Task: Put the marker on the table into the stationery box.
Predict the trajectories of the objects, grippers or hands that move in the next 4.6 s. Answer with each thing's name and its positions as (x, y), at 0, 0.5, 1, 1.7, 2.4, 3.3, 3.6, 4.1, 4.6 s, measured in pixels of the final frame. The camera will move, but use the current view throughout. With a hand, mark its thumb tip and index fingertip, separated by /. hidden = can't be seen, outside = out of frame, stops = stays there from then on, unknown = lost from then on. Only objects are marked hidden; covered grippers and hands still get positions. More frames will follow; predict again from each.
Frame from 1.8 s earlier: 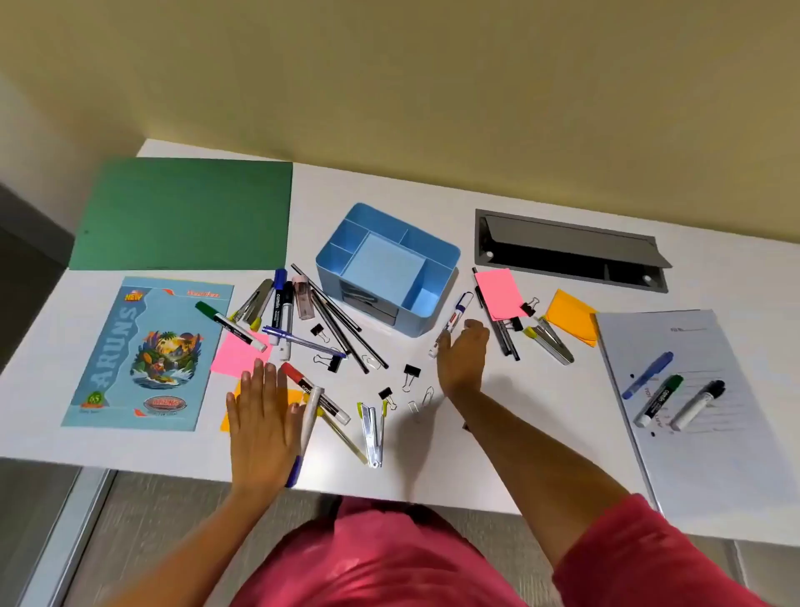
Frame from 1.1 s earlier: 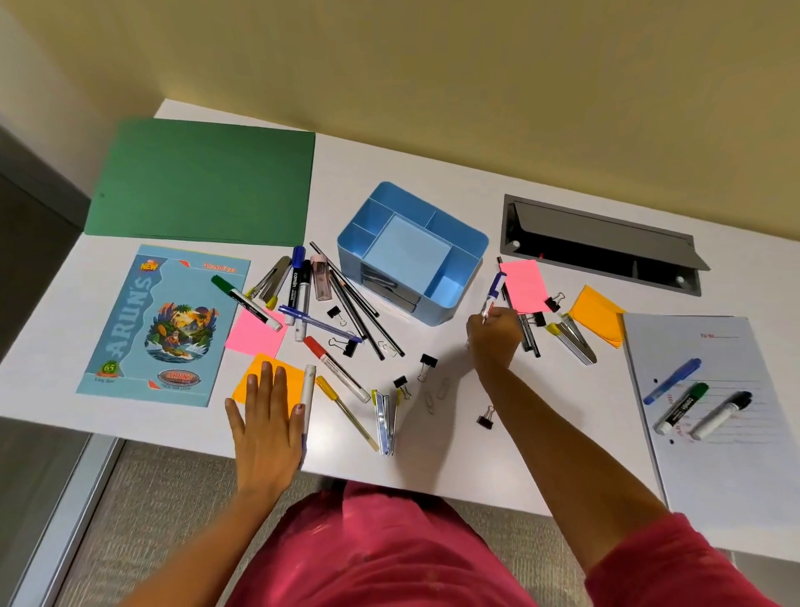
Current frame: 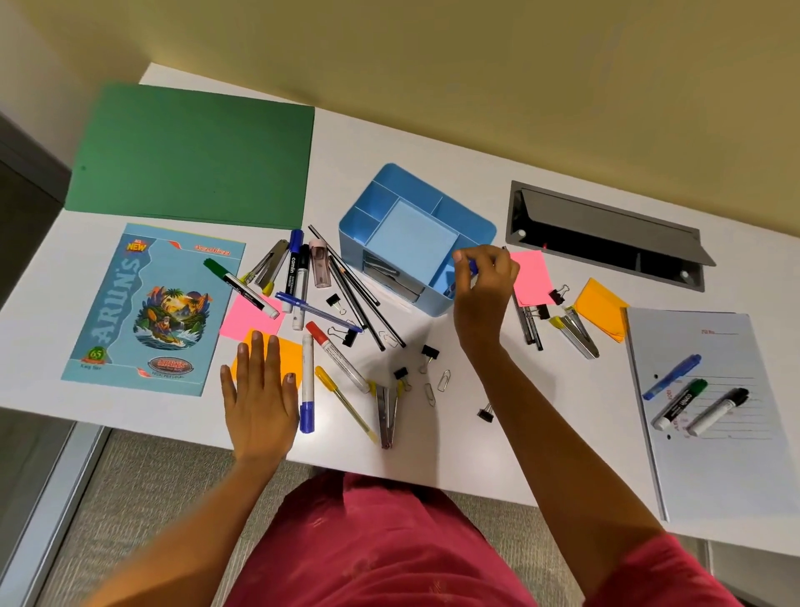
slim blue-capped marker: (470, 267) (474, 258) (476, 250) stops
white marker with blue cap: (308, 382) (308, 382) (308, 382) (426, 267) (465, 274) (455, 253) stops
white marker with red cap: (338, 357) (338, 357) (338, 357) (338, 357) (338, 356) (378, 322) (447, 253) (469, 243) (504, 267)
left hand: (287, 375)/(267, 340) (285, 375)/(268, 341) (285, 375)/(266, 341) (308, 375)/(297, 334) (335, 376)/(349, 361) (382, 315)/(382, 300) (445, 251)/(441, 232) (458, 223)/(452, 229) (459, 265)/(460, 269)
right hand: (462, 257)/(464, 257) (475, 261)/(495, 245) (302, 387)/(320, 382) (434, 302)/(443, 301) (483, 264)/(479, 230) (507, 317)/(510, 291) (517, 363)/(517, 345) (512, 359)/(520, 339) (514, 257)/(533, 243)

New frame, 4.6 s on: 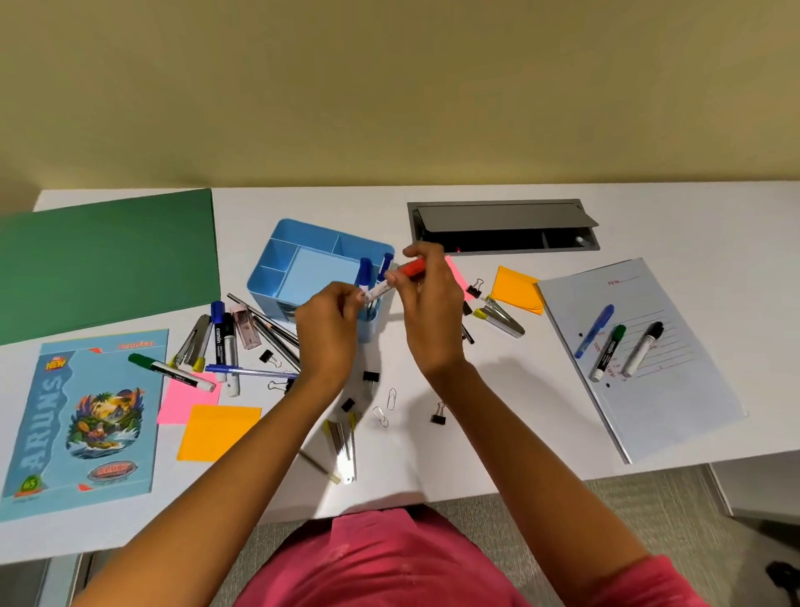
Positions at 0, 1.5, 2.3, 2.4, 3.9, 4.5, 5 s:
green-capped marker: (608, 352) (609, 346) (434, 319) (412, 307) (373, 279) stops
white marker with black cap: (642, 349) (642, 349) (642, 349) (642, 349) (645, 343) (421, 295) (351, 280)
left hand: (355, 290)/(359, 293) (379, 319)/(385, 288) (449, 317)/(443, 292) (428, 302)/(413, 277) (405, 317)/(403, 299) (419, 314)/(411, 288) (361, 276)/(344, 260)
right hand: (393, 269)/(406, 253) (602, 360)/(616, 371) (432, 359)/(446, 356) (429, 349)/(438, 344) (621, 362)/(647, 362) (444, 355)/(443, 339) (405, 361)/(403, 337)

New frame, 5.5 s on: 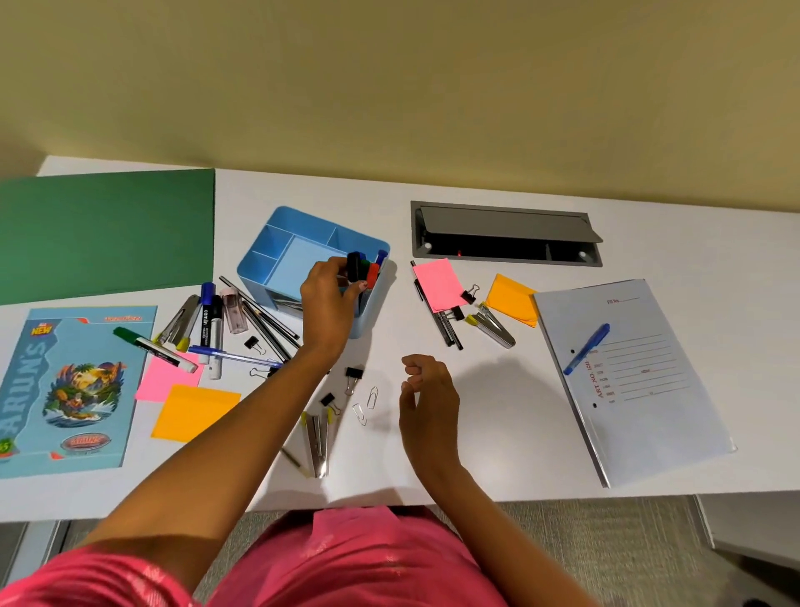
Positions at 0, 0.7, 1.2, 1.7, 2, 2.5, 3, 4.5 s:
white marker with black cap: (215, 337) (215, 337) (215, 337) (215, 310) (207, 309) (293, 252) (359, 283) (346, 269)
green-capped marker: (155, 349) (155, 349) (155, 349) (151, 350) (156, 353) (141, 350) (149, 329) (186, 315)
left hand: (364, 280)/(348, 261) (256, 345)/(257, 338) (131, 373)/(120, 369) (156, 334)/(134, 366) (159, 343)/(142, 366) (154, 350)/(144, 370) (156, 336)/(144, 345) (189, 328)/(182, 329)
right hand: (412, 387)/(405, 363) (354, 361)/(343, 358) (225, 325)/(223, 326) (219, 315)/(234, 313) (205, 329)/(216, 321) (292, 243)/(297, 250) (348, 281)/(362, 277) (348, 257)/(369, 232)

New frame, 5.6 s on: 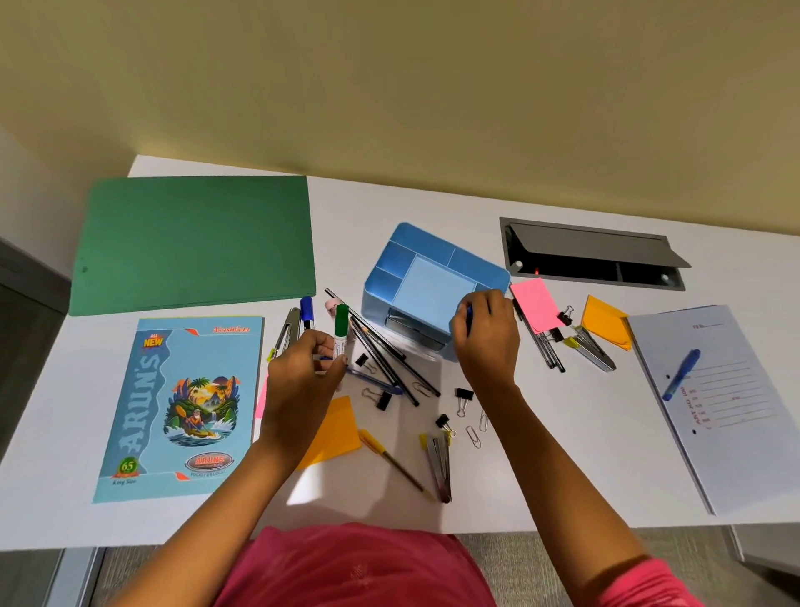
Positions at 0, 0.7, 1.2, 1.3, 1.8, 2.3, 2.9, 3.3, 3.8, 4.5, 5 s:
green-capped marker: (340, 340) (374, 336) (484, 268) (508, 263) (500, 279) (493, 295) (493, 295) (493, 295) hidden hidden hidden
blue-capped marker with black label: (306, 314) (306, 314) (306, 314) (306, 314) (306, 314) (306, 321) (312, 326) (366, 339) (469, 296) hidden hidden
left hand: (339, 354)/(334, 358) (378, 348)/(373, 334) (352, 345)/(346, 329) (350, 349)/(344, 332) (345, 361)/(344, 356) (314, 338)/(309, 340) (314, 353)/(304, 352) (370, 360)/(363, 347) (372, 365)/(378, 337) (450, 361)/(456, 315) (478, 354)/(460, 310)
right hand: (465, 308)/(465, 305) (379, 326)/(386, 289) (507, 261)/(503, 242) (529, 255)/(530, 239) (484, 294)/(482, 284) (481, 312)/(475, 294) (406, 355)/(400, 341) (379, 337)/(392, 308) (483, 293)/(490, 273) (487, 296)/(488, 286) (488, 284)/(491, 265)

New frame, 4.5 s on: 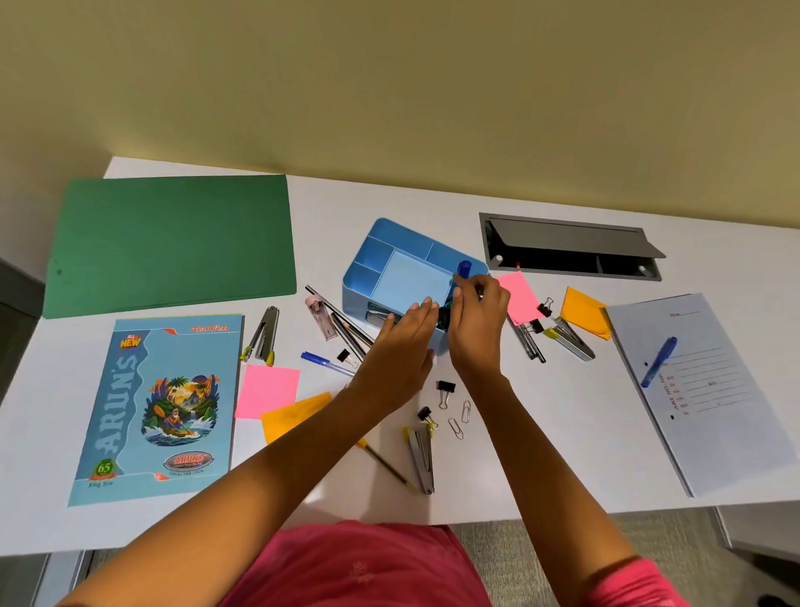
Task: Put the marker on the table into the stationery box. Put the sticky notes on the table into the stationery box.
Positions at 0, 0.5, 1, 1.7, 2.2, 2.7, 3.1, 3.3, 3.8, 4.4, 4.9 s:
blue-capped marker with black label: hidden hidden (482, 287) (508, 277) (515, 300) hidden hidden hidden hidden hidden hidden
pink sticky note pad: (520, 298) (520, 298) (520, 298) (520, 298) (520, 298) (520, 298) (515, 295) (510, 295) (519, 285) (490, 250) (451, 263)
left hand: (429, 353)/(434, 307) (457, 345)/(439, 303) (461, 303)/(451, 279) (489, 291)/(481, 256) (486, 305)/(479, 292) (491, 313)/(481, 295) (481, 327)/(481, 312) (466, 322)/(470, 308) (493, 281)/(501, 274) (485, 245)/(488, 242) (450, 247)/(448, 230)
right hand: (463, 287)/(465, 278) (464, 275)/(467, 257) (463, 290)/(457, 283) (481, 291)/(474, 273) (494, 302)/(479, 291) (530, 298)/(516, 289) (520, 309)/(528, 292) (503, 311)/(525, 291) (553, 283)/(549, 281) (543, 252)/(542, 243) (491, 258)/(488, 247)

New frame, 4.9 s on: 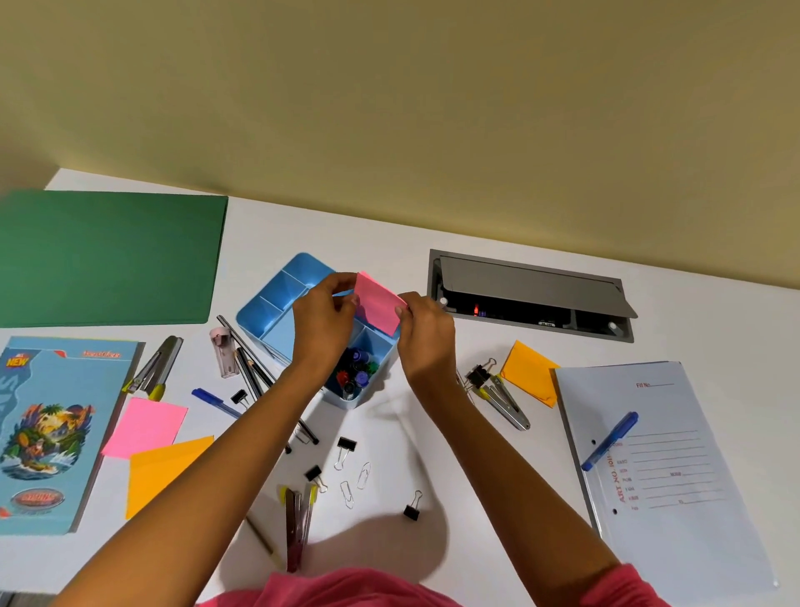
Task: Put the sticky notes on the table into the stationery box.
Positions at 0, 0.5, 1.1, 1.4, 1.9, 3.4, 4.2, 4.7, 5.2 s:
orange sticky note pad: (530, 372) (530, 372) (515, 365) (523, 373) (504, 324) (370, 325) (370, 325) hidden hidden
orange sticky note pad: (162, 472) (162, 472) (162, 472) (162, 472) (162, 472) (168, 476) (151, 418) (357, 306) (358, 324)
pink sticky note pad: (144, 428) (144, 428) (144, 428) (144, 428) (144, 428) (144, 428) (144, 428) (161, 432) (156, 450)
left hand: (353, 293)/(355, 273) (355, 300)/(360, 279) (346, 307)/(370, 292) (347, 311)/(371, 292) (334, 321)/(367, 298) (191, 487)/(127, 483) (166, 431)/(152, 439) (124, 466)/(132, 419) (127, 478)/(124, 439)
right hand: (402, 308)/(402, 295) (480, 328)/(469, 306) (514, 377)/(536, 343) (513, 378)/(538, 341) (518, 325)/(523, 314) (244, 419)/(238, 418) (221, 406)/(215, 412) (399, 299)/(402, 291) (383, 316)/(386, 319)

